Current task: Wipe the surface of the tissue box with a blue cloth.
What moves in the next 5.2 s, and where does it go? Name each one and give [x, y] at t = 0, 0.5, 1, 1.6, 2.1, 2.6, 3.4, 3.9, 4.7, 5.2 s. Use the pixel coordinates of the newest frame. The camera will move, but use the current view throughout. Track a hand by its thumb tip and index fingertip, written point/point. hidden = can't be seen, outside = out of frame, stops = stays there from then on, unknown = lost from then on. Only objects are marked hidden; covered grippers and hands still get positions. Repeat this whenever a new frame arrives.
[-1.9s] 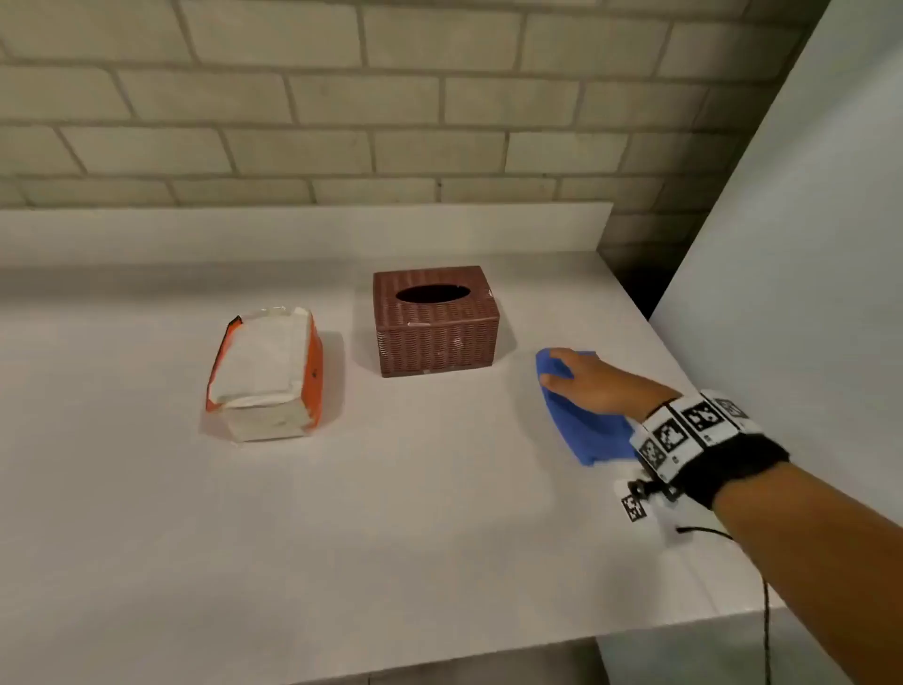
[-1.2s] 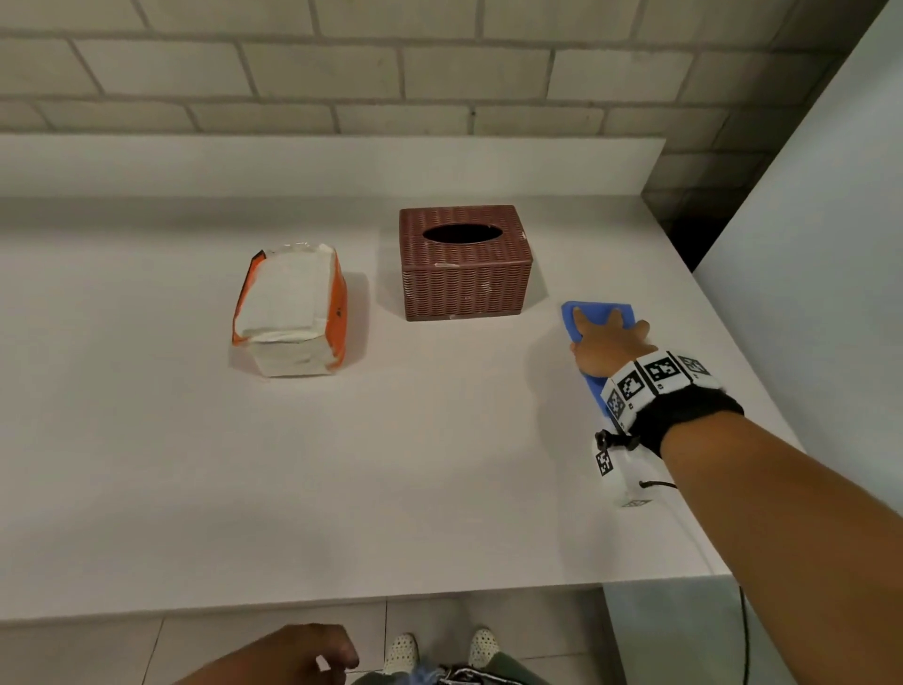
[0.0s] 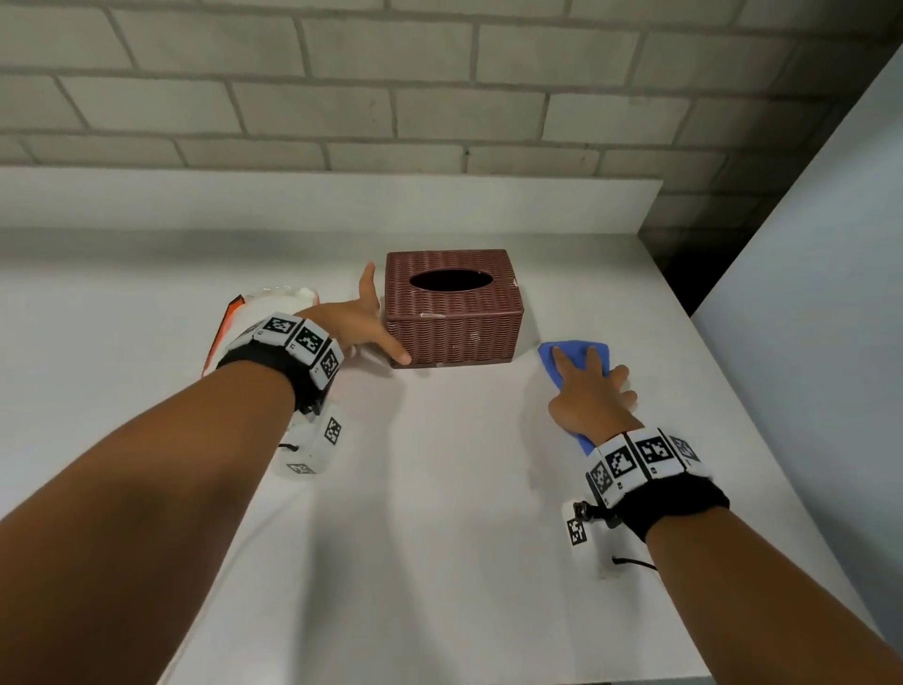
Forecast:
blue cloth: [577, 381] [556, 370] [557, 344] [490, 294] [472, 316] [503, 318] [539, 301] [517, 283] [502, 330] [460, 341]
brown woven tissue box: [453, 306] [453, 307] [461, 303] [440, 309] [436, 323] [442, 320] [443, 302] [431, 293] [460, 357] [473, 365]
flat brown tissue box lid: hidden hidden hidden hidden hidden hidden [449, 353] [428, 340] [461, 386] [468, 405]
left hand: [402, 364]/[366, 270] [411, 373]/[396, 259] [429, 337]/[412, 279] [424, 312]/[433, 309] [419, 317]/[427, 329] [416, 315]/[424, 327] [398, 295]/[421, 307] [386, 274]/[431, 301] [465, 385]/[446, 276] [455, 387]/[449, 292]
right hand: [565, 401]/[558, 348] [533, 323]/[526, 307] [551, 309]/[524, 281] [476, 264]/[491, 215] [476, 301]/[479, 251] [492, 298]/[499, 247] [502, 271]/[498, 252] [459, 311]/[496, 160] [460, 289]/[460, 239] [431, 290]/[432, 249]

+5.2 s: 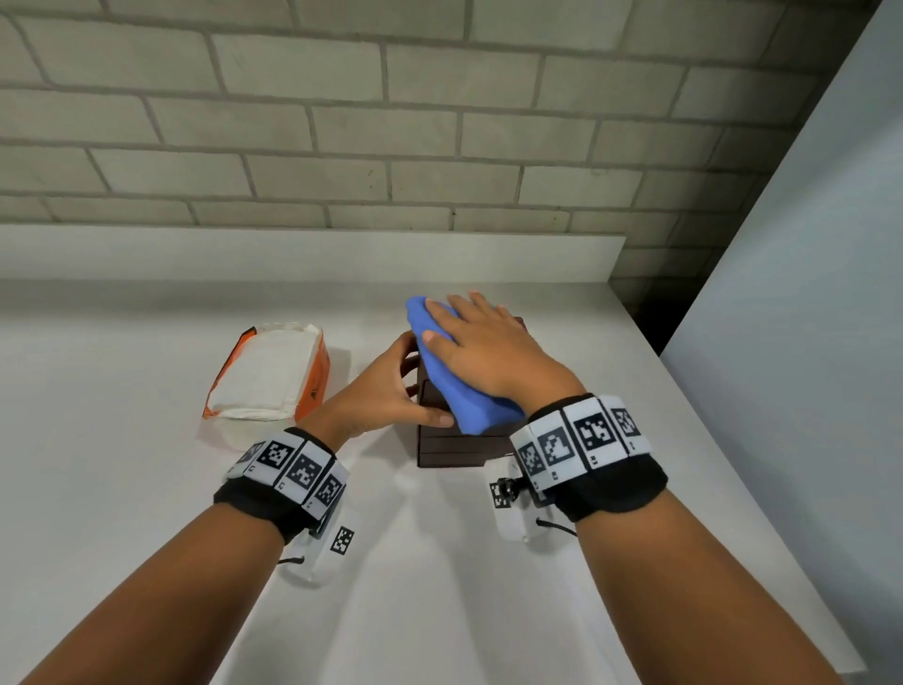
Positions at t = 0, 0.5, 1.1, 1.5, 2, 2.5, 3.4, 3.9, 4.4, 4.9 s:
blue cloth: [454, 376] [432, 374] [529, 351] [517, 373] [483, 356] [468, 360] [477, 345] [521, 340] [536, 340] [496, 333]
brown woven tissue box: [466, 400] [477, 393] [464, 371] [447, 371] [434, 348] [423, 353] [432, 348] [437, 343] [428, 322] [427, 333]
flat brown tissue box lid: [463, 435] [464, 439] [471, 404] [454, 405] [423, 396] [424, 395] [425, 394] [438, 392] [433, 374] [424, 383]
left hand: [450, 419]/[444, 333] [449, 413]/[452, 358] [443, 403]/[436, 328] [418, 402]/[435, 338] [437, 314]/[431, 307] [444, 339]/[427, 318] [410, 332]/[420, 323] [393, 341]/[414, 317] [351, 323]/[397, 305] [381, 333]/[415, 328]
right hand: [429, 331]/[428, 296] [399, 338]/[409, 298] [510, 302]/[496, 328] [478, 400]/[489, 294] [456, 398]/[482, 286] [443, 419]/[467, 283] [473, 306]/[489, 264] [515, 266]/[507, 295] [577, 473]/[569, 453] [451, 371]/[477, 230]

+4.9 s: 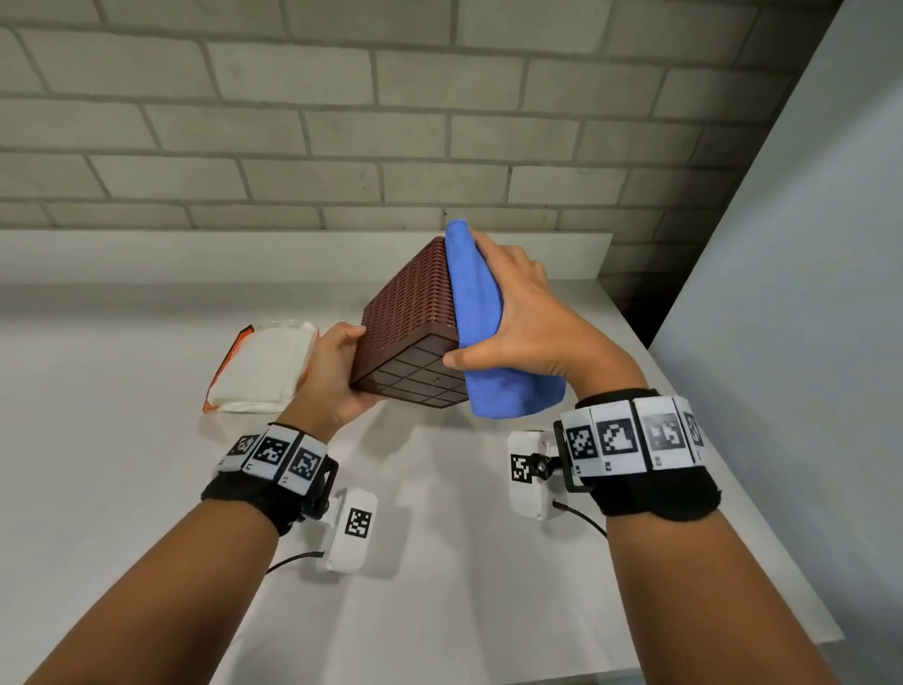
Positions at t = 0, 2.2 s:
blue cloth: [483, 322] [512, 342]
brown woven tissue box: [418, 325] [442, 317]
left hand: [374, 327]/[407, 322] [391, 269]/[430, 284]
right hand: [440, 359]/[463, 225] [512, 286]/[475, 301]

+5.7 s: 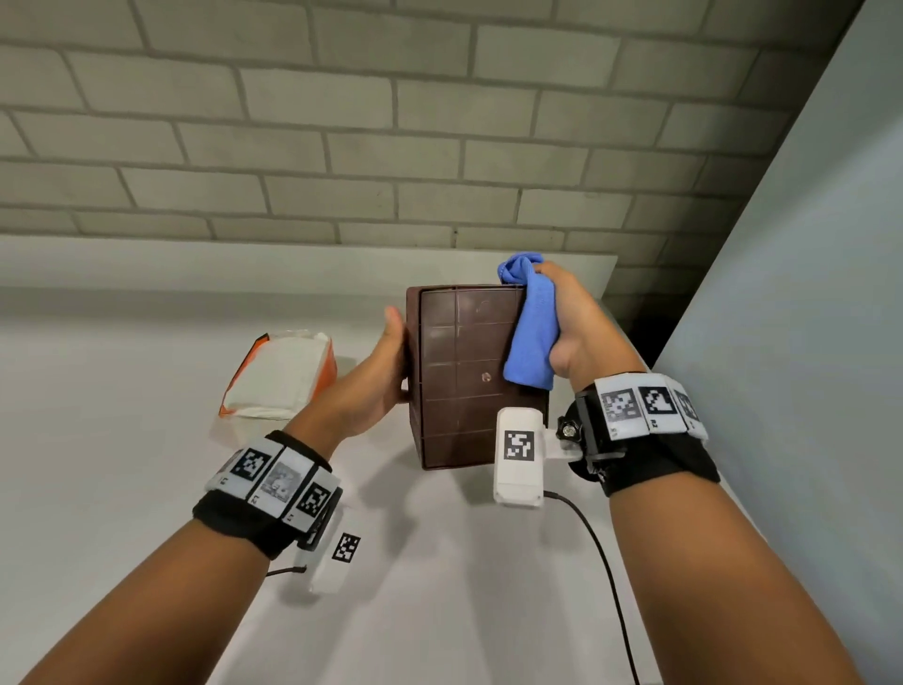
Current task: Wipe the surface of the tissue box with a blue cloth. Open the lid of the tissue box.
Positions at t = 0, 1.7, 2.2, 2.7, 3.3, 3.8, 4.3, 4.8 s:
blue cloth: [532, 319] [450, 325] [458, 345] [523, 364] [569, 406] [572, 419] [566, 441] [566, 441]
brown woven tissue box: [473, 374] [441, 388] [428, 371] [460, 379] [446, 375] [445, 392] [450, 390] [457, 372]
flat brown tissue box lid: [480, 376] [458, 386] [447, 363] hidden hidden hidden hidden hidden
left hand: [387, 310]/[448, 318] [379, 345]/[438, 351] [374, 343]/[440, 351] [456, 377]/[455, 341] [468, 397]/[460, 306] [465, 425]/[470, 330] [467, 422]/[465, 324] [461, 362]/[463, 362]
right hand: [518, 267]/[509, 285] [423, 331]/[453, 275] [446, 354]/[465, 306] [530, 314]/[477, 328] [572, 368]/[571, 373] [559, 439]/[556, 402] [524, 398]/[527, 350] [536, 331]/[509, 346]

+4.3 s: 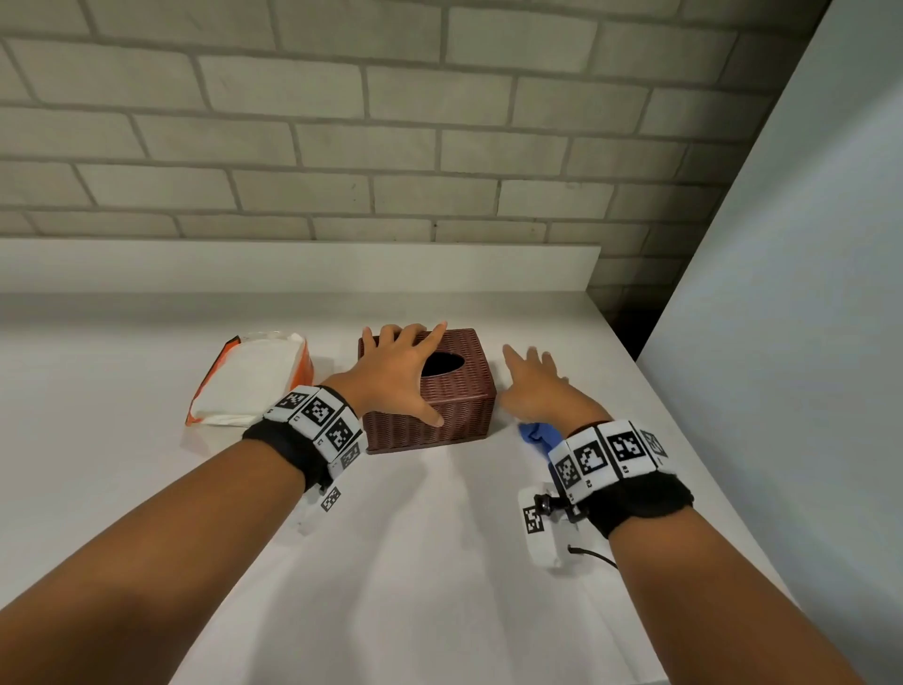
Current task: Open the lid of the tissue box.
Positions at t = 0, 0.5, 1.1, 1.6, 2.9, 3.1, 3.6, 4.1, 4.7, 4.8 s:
brown woven tissue box: [429, 390] [434, 371] [445, 389] [438, 375] [421, 392] [419, 391] [418, 390] [425, 382] [430, 373] [430, 373]
flat brown tissue box lid: hidden hidden [474, 390] [435, 366] [398, 356] [397, 352] [396, 352] [402, 299] [428, 350] [422, 380]
left hand: [447, 423]/[444, 321] [437, 362]/[441, 361] [392, 318]/[423, 359] [386, 331]/[408, 344] [396, 435]/[377, 332] [398, 434]/[383, 333] [396, 434]/[392, 343] [384, 426]/[375, 338] [364, 374]/[377, 393] [361, 376]/[374, 404]
right hand: [505, 395]/[508, 346] [515, 327]/[488, 342] [529, 321]/[481, 370] [508, 345]/[484, 379] [388, 418]/[371, 327] [391, 418]/[365, 323] [392, 415]/[359, 328] [391, 324]/[388, 239] [501, 339]/[519, 279] [492, 371]/[511, 310]

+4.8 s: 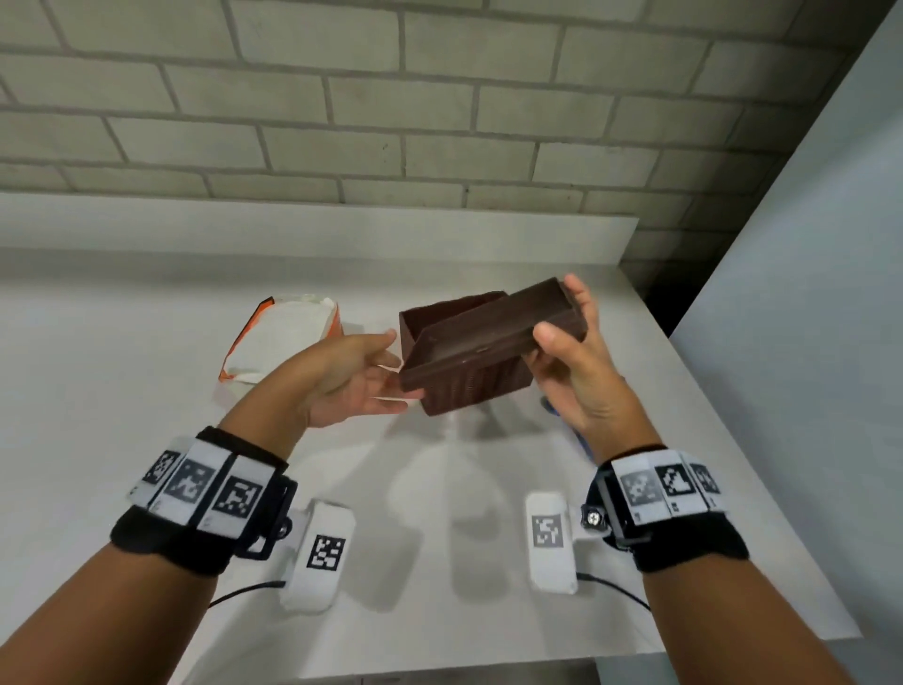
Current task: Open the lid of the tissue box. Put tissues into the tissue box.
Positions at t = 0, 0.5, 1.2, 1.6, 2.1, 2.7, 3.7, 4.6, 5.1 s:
flat brown tissue box lid: [491, 336] [486, 408] [483, 430] [469, 419] [459, 425] [407, 434] stops
stack of white tissues: [279, 336] [279, 336] [279, 336] [279, 336] [279, 336] [279, 336] [288, 336] [268, 327] [296, 242]
left hand: [397, 340]/[407, 369] [413, 410]/[433, 413] [419, 417]/[426, 422] [405, 400]/[404, 415] [405, 403]/[400, 411] [373, 369]/[377, 366] [247, 388]/[224, 382] [232, 376]/[219, 382] [274, 274]/[242, 275]
right hand: [541, 336]/[555, 277] [540, 426]/[537, 338] [533, 391]/[521, 398] [516, 379]/[516, 400] [506, 380]/[519, 400] [464, 366]/[487, 370] [269, 385]/[277, 333] [267, 342]/[273, 301] [310, 232]/[314, 203]

